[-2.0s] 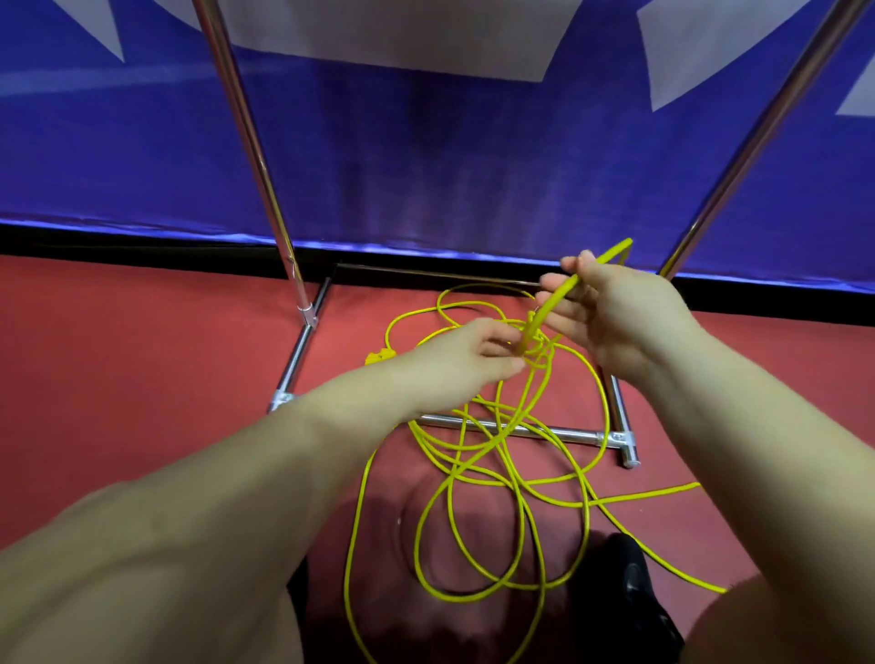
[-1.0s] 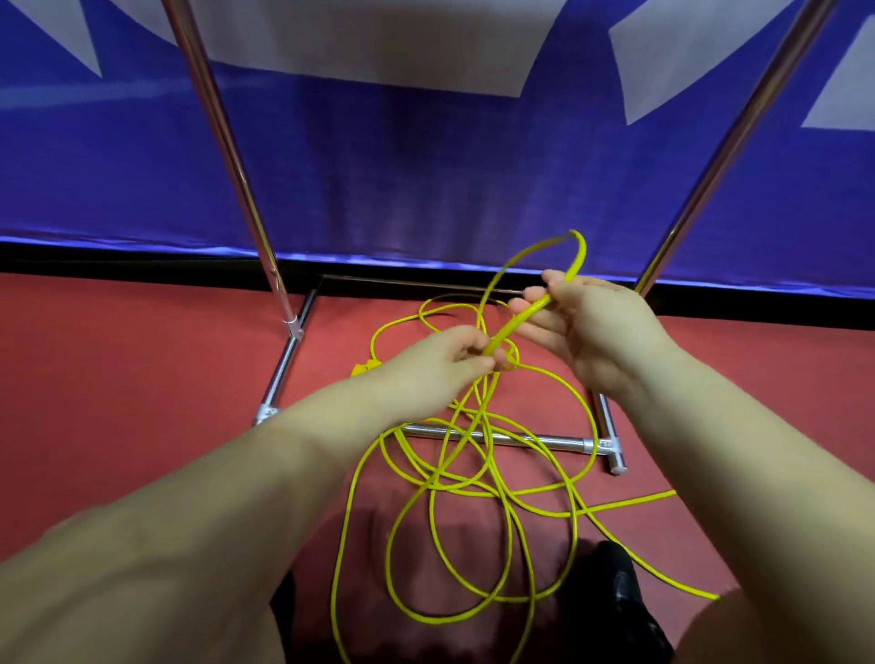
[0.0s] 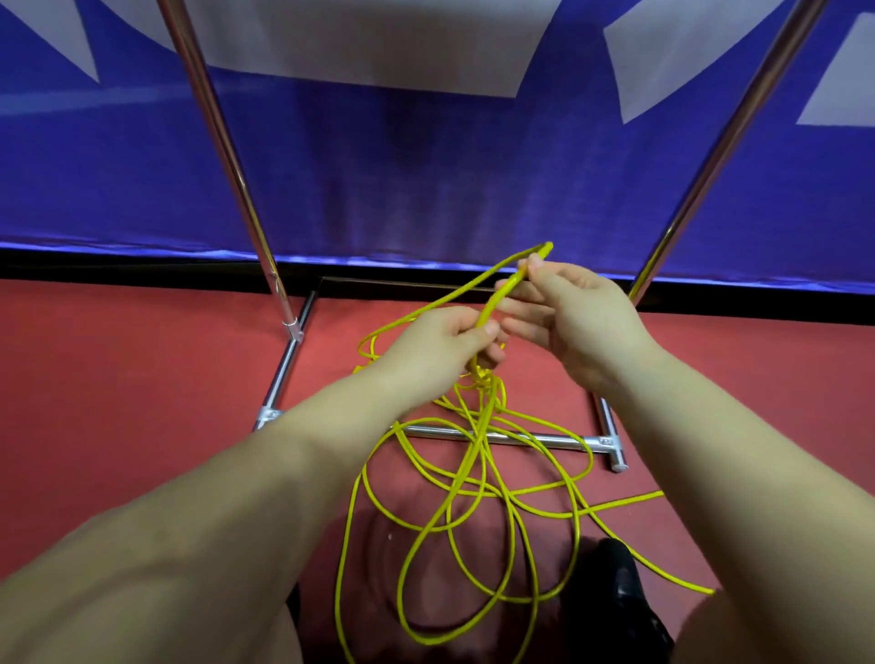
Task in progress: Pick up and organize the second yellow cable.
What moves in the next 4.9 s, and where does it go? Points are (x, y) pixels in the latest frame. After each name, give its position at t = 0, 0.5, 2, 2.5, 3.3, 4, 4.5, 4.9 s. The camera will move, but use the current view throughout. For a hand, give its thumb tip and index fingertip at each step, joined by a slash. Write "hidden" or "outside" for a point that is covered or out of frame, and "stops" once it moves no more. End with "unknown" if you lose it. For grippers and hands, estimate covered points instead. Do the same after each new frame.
yellow extension cable: (480, 438) (489, 418) (480, 399) (485, 418) (476, 413) (476, 420) (465, 417) (472, 420)
left hand: (494, 321)/(510, 338) (457, 250)/(487, 248) (446, 254)/(466, 265) (440, 239)/(450, 232) (409, 215)/(425, 205) (436, 246)/(455, 261) (494, 345)/(489, 358) (441, 247)/(459, 261)
right hand: (524, 255)/(514, 268) (490, 332)/(497, 334) (469, 293)/(467, 287) (471, 291)/(473, 307) (468, 348)/(475, 354) (457, 364)/(458, 345) (505, 263)/(511, 278) (452, 344)/(461, 327)

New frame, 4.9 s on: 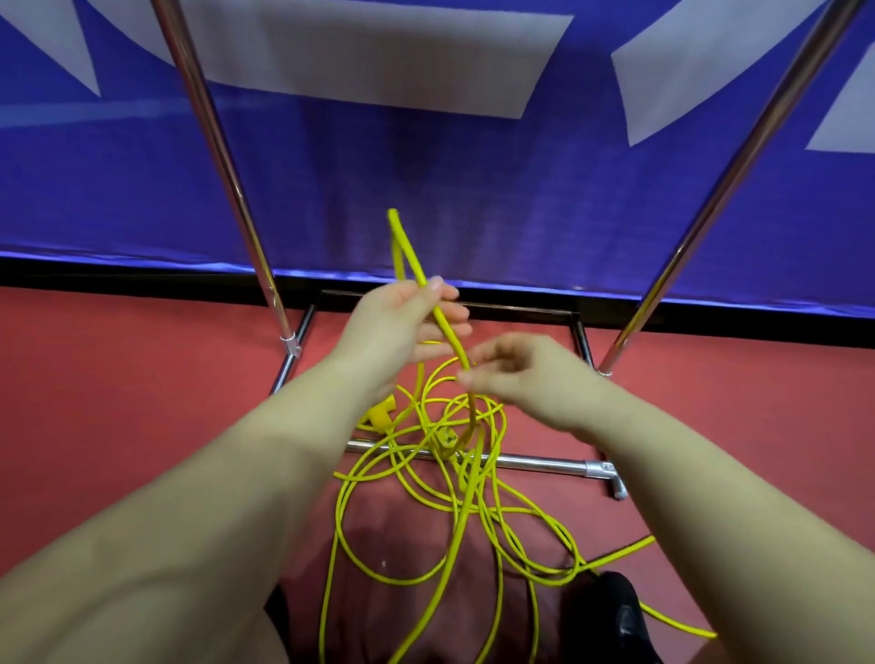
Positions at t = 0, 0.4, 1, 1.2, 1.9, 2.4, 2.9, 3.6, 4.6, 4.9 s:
yellow extension cable: (472, 459) (453, 457) (457, 453) (449, 461) (450, 463) (473, 468) (475, 464) (488, 464) (477, 469) (478, 473)
left hand: (442, 277)/(461, 292) (469, 307)/(489, 298) (445, 279)/(464, 292) (425, 259)/(444, 262) (463, 304)/(480, 319) (496, 386)/(499, 395) (458, 290)/(478, 298) (504, 368)/(518, 363) (497, 353)/(516, 367) (437, 266)/(459, 268)
right hand: (451, 377)/(462, 357) (486, 318)/(495, 325) (448, 353)/(452, 375) (452, 377)/(457, 384) (457, 385)/(464, 383) (530, 286)/(516, 295) (472, 335)/(469, 339) (556, 259)/(546, 265) (551, 261)/(549, 269) (467, 409)/(464, 401)

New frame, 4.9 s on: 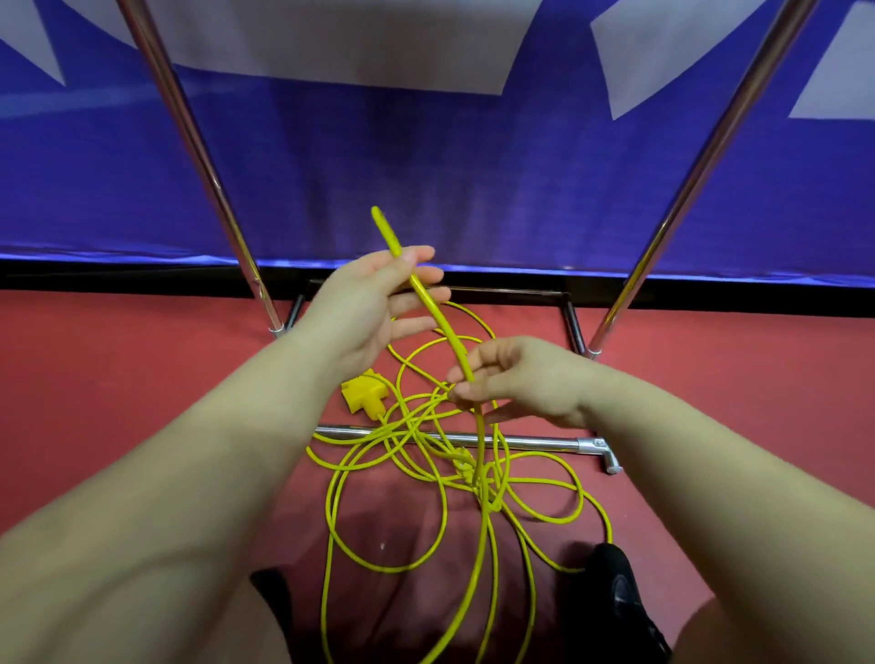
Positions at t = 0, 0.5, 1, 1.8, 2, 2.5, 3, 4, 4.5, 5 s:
yellow extension cable: (465, 452) (438, 449) (460, 449) (440, 446) (428, 443) (425, 442) (412, 443) (427, 443) stops
left hand: (417, 247)/(439, 247) (475, 343)/(494, 355) (438, 271)/(462, 265) (431, 272)/(449, 269) (500, 379)/(510, 357) (409, 260)/(416, 248) (465, 335)/(475, 354) (451, 318)/(476, 326) (476, 370)/(499, 353) (450, 279)/(471, 271)
right hand: (453, 390)/(449, 382) (545, 245)/(540, 248) (465, 333)/(457, 327) (474, 322)/(475, 323) (516, 262)/(514, 265) (447, 384)/(440, 366) (525, 244)/(520, 245) (467, 321)/(463, 320) (506, 275)/(508, 276) (455, 333)/(446, 344)

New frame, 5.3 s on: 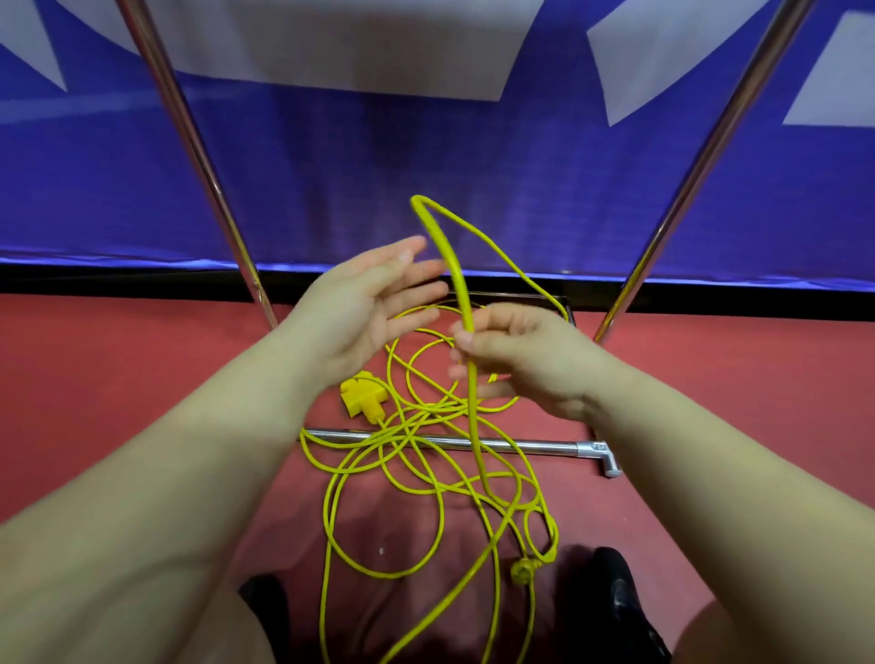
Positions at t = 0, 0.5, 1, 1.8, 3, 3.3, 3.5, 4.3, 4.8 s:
yellow extension cable: (431, 441) (424, 442) (422, 447) (414, 444) (417, 453) (428, 454) (431, 453) (432, 457) (422, 438)
left hand: (413, 252)/(436, 238) (435, 277)/(454, 276) (453, 307)/(473, 309) (405, 253)/(424, 245) (460, 350)/(480, 348) (409, 280)/(425, 265) (430, 283)/(448, 275) (440, 304)/(457, 281) (444, 332)/(453, 333)
right hand: (449, 333)/(453, 335) (478, 285)/(463, 302) (477, 286)/(476, 284) (459, 305)/(456, 308) (520, 254)/(509, 254) (430, 385)/(423, 366) (444, 347)/(446, 330) (452, 353)/(448, 348) (457, 306)/(456, 286)

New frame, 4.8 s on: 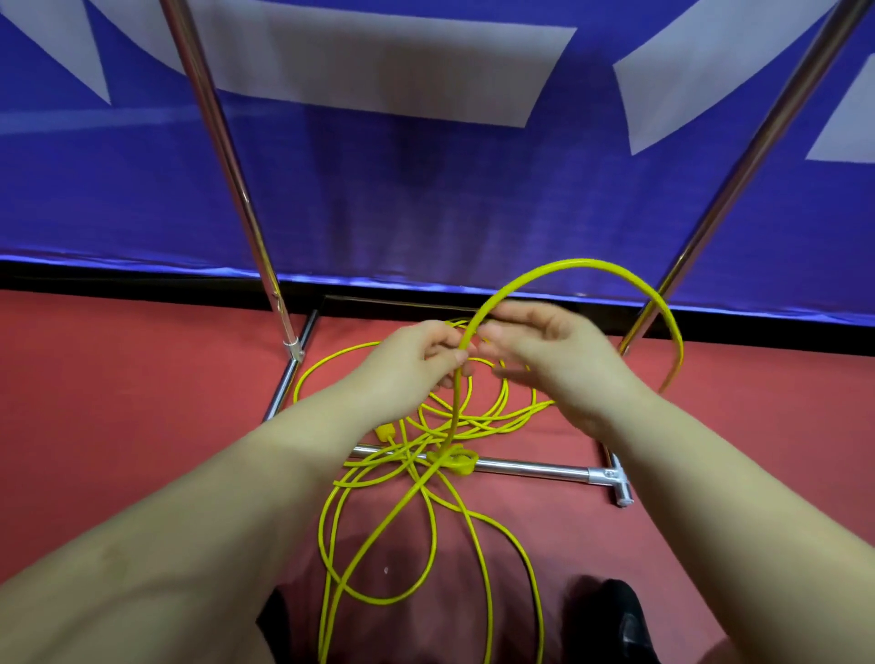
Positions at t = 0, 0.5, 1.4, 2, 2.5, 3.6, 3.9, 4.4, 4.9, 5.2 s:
yellow extension cable: (440, 459) (440, 445) (423, 442) (428, 439) (430, 432) (438, 431) (439, 434) (431, 431) (438, 430) (443, 431)
left hand: (466, 352)/(475, 354) (466, 359)/(479, 345) (448, 320)/(462, 325) (464, 308)/(494, 340) (466, 328)/(491, 345) (474, 301)/(496, 302) (485, 328)/(473, 307) (451, 312)/(437, 295) (464, 322)/(462, 282) (431, 344)/(431, 339)
right hand: (482, 328)/(480, 308) (482, 352)/(481, 352) (499, 401)/(497, 369) (508, 325)/(505, 343) (492, 325)/(497, 317) (528, 307)/(511, 315) (526, 302)/(504, 308) (519, 304)/(509, 303) (543, 309)/(529, 306) (570, 299)/(559, 295)

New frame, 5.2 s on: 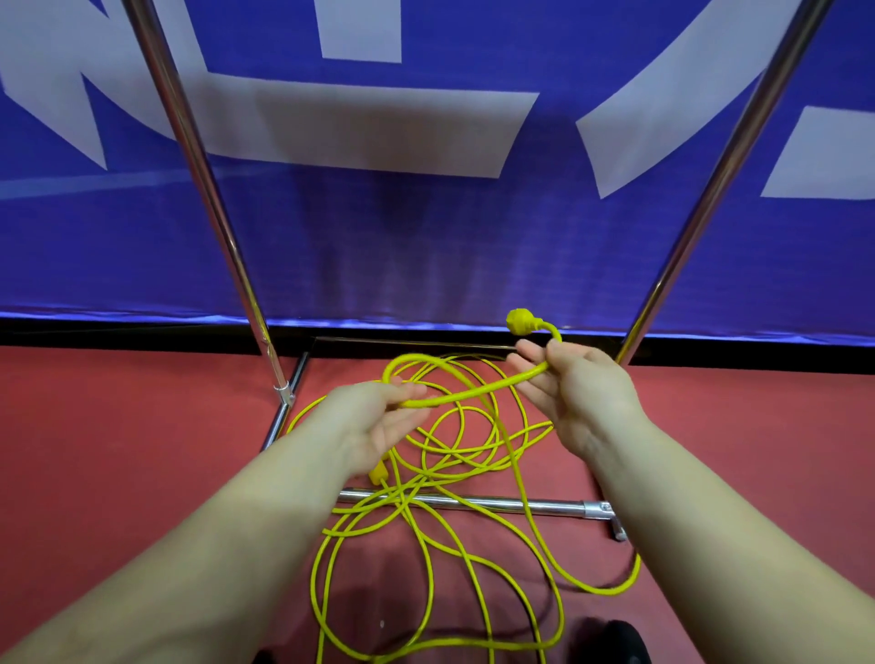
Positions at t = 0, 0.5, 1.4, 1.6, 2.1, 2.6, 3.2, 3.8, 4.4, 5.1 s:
yellow extension cable: (431, 479) (429, 481) (413, 503) (414, 503) (417, 500) (442, 500) (433, 495) (425, 508) (427, 514) (417, 510)
left hand: (416, 391)/(416, 386) (457, 369)/(458, 332) (325, 338)/(337, 362) (301, 352)/(314, 370) (338, 327)/(371, 371) (474, 452)/(491, 455) (429, 404)/(449, 408) (433, 403)/(384, 431) (391, 434)/(342, 423) (468, 409)/(458, 449)
right hand: (547, 342)/(537, 338) (481, 359)/(476, 369) (474, 435)/(494, 455) (480, 474)/(480, 484) (525, 421)/(516, 416) (527, 359)/(529, 363) (561, 335)/(530, 365) (457, 416)/(470, 461) (515, 453)/(559, 514) (487, 396)/(510, 442)

